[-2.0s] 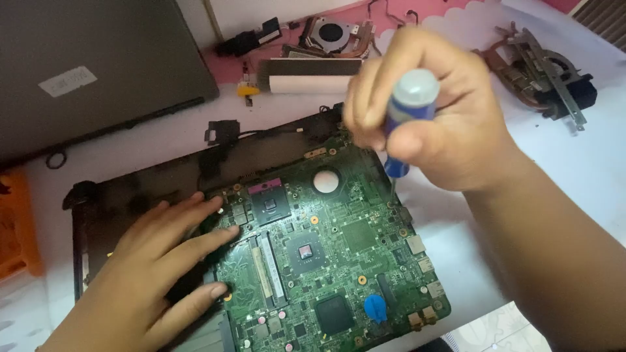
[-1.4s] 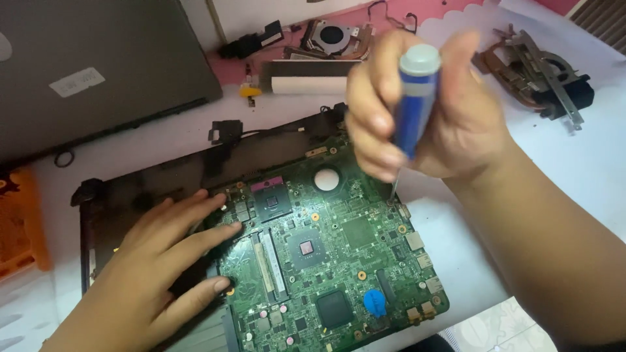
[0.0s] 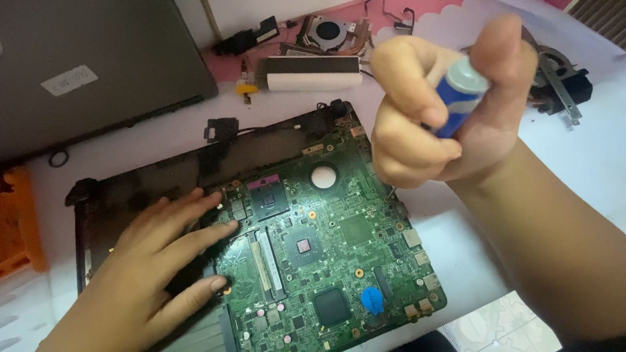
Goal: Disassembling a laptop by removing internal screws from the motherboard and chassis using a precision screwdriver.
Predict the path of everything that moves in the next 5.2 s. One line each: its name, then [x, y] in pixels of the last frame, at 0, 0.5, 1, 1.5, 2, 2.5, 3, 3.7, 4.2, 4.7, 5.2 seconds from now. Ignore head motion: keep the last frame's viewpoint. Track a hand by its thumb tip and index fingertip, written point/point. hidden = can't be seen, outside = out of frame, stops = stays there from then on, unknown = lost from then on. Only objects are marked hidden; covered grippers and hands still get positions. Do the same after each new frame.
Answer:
blue and grey screwdriver: [448, 115] [443, 84] [466, 135] [463, 113] [482, 101] [457, 105] [440, 100] [403, 96] [407, 89] [448, 99] [440, 102]
right hand: [514, 27]/[429, 119] [494, 3]/[435, 45] [506, 87]/[443, 147] [533, 41]/[436, 134] [533, 13]/[465, 111] [522, 16]/[442, 78] [500, 24]/[425, 86] [445, 26]/[392, 41] [472, 8]/[408, 101] [456, 16]/[449, 88] [460, 11]/[442, 76]

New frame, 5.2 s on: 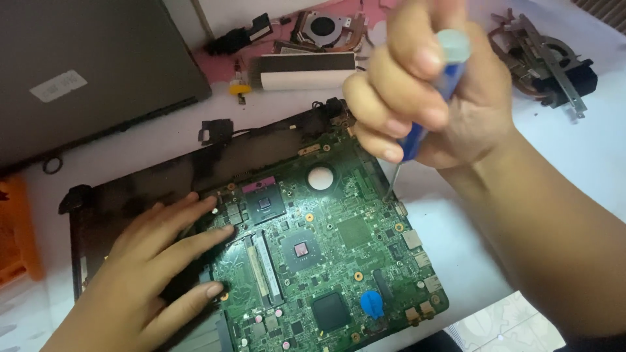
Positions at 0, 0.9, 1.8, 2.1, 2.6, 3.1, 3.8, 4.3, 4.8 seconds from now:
blue and grey screwdriver: [430, 106] [416, 90] [405, 83] [398, 90] [394, 90] [397, 85] [384, 83] [383, 86] [393, 84]
right hand: [450, 6]/[432, 78] [471, 5]/[401, 38] [471, 8]/[377, 40] outside/[371, 45] outside/[374, 38] outside/[372, 37] [414, 12]/[360, 25] [415, 12]/[351, 30] [426, 17]/[370, 42]

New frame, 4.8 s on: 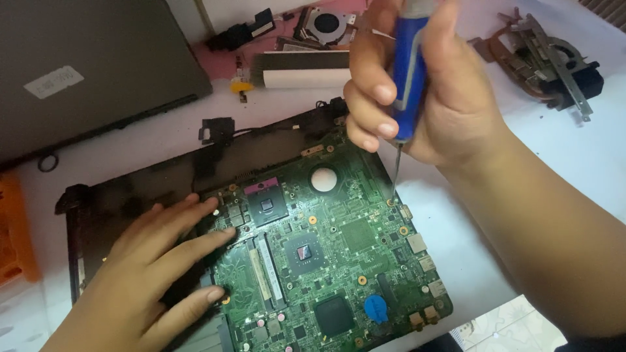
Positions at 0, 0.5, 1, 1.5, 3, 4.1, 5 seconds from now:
blue and grey screwdriver: [408, 86] [397, 89] [403, 102] [406, 90] [405, 90] [398, 95] [417, 84]
right hand: [447, 17]/[384, 42] [485, 3]/[363, 31] [459, 39]/[356, 33] [453, 19]/[365, 32] [454, 18]/[381, 16] [424, 21]/[379, 45] [411, 2]/[399, 31]

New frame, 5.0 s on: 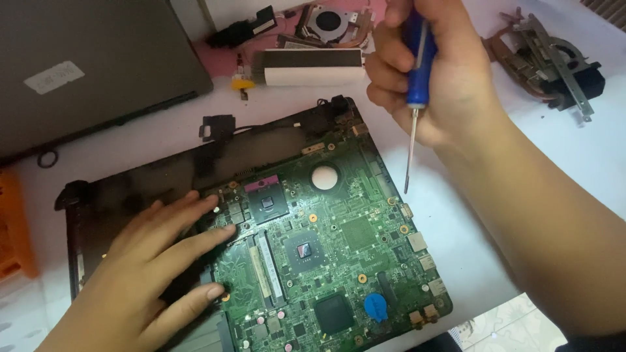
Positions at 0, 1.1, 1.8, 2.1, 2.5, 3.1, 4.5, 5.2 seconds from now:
blue and grey screwdriver: [419, 80] [388, 183] [386, 189] [387, 195] [385, 196] [384, 196] [604, 126] [417, 214]
left hand: [221, 288]/[235, 226] [221, 294]/[235, 232] [221, 297]/[234, 235] [223, 292]/[237, 234] [223, 291]/[237, 233] [223, 292]/[237, 232] [201, 311]/[217, 248] [201, 311]/[217, 247]
right hand: outside/[401, 27] [406, 204]/[418, 191] [399, 219]/[422, 199] [406, 214]/[425, 206] [401, 213]/[424, 206] [400, 211]/[425, 209] [530, 129]/[524, 154] [390, 235]/[421, 246]

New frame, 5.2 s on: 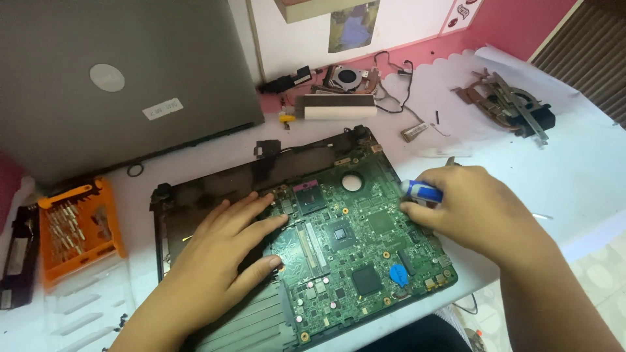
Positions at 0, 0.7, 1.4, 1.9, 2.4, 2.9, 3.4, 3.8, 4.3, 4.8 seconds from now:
blue and grey screwdriver: [424, 193] [392, 194] [321, 303] [442, 265] [541, 234] [580, 261] [566, 253] [540, 229] [552, 236] [532, 239]
left hand: [278, 257]/[286, 216] [276, 269]/[282, 241] [258, 298]/[261, 298] outside outside/[229, 312] outside/[242, 296] outside/[245, 296] outside/[250, 296] outside/[245, 295] outside/[248, 295]
right hand: [407, 208]/[430, 216] [392, 210]/[402, 204] [311, 305]/[301, 281] unknown

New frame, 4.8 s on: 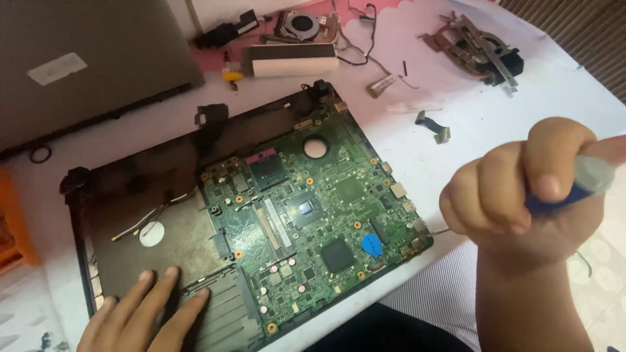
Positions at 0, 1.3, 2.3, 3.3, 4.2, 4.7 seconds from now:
blue and grey screwdriver: [553, 197] [533, 217] [545, 216] [523, 209] [517, 209] [558, 177]
right hand: outside/[542, 186] [605, 202]/[584, 203] [610, 208]/[564, 201] [595, 182]/[559, 172] [569, 193]/[538, 186] [569, 137]/[543, 186]

